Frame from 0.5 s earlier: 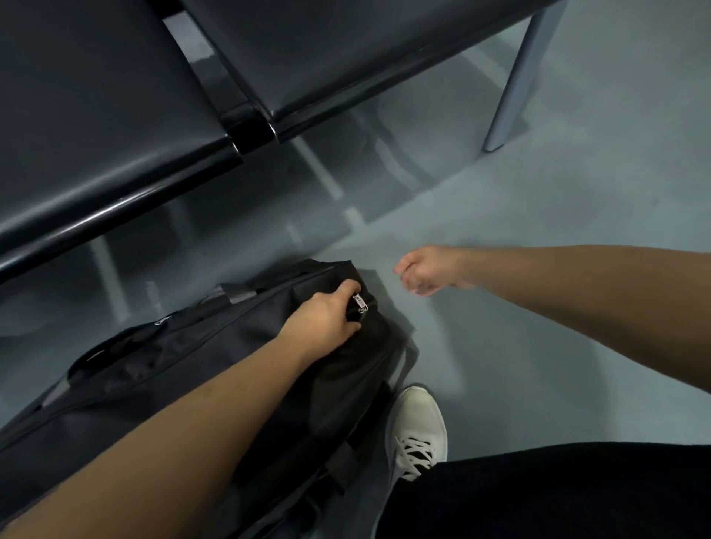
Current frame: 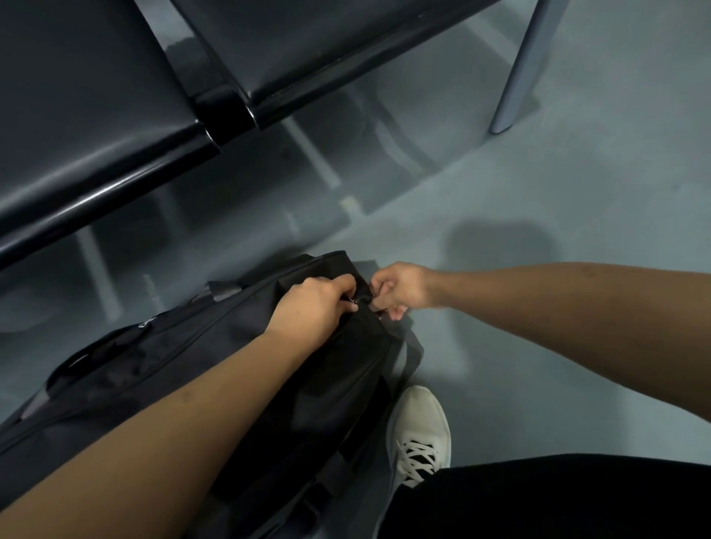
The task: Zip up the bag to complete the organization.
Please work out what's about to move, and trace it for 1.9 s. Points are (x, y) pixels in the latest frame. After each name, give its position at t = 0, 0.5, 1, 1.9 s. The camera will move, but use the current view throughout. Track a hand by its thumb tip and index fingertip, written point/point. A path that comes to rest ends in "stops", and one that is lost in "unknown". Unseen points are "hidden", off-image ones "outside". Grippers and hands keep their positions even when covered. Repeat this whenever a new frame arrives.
black duffel bag: (228, 400) (219, 413) (170, 476) outside
left hand: (355, 302)/(346, 297) (335, 292)/(334, 287) (138, 346)/(109, 339) outside
right hand: (372, 308)/(374, 300) (374, 292)/(383, 291) (276, 307)/(275, 270) (154, 348)/(160, 321)

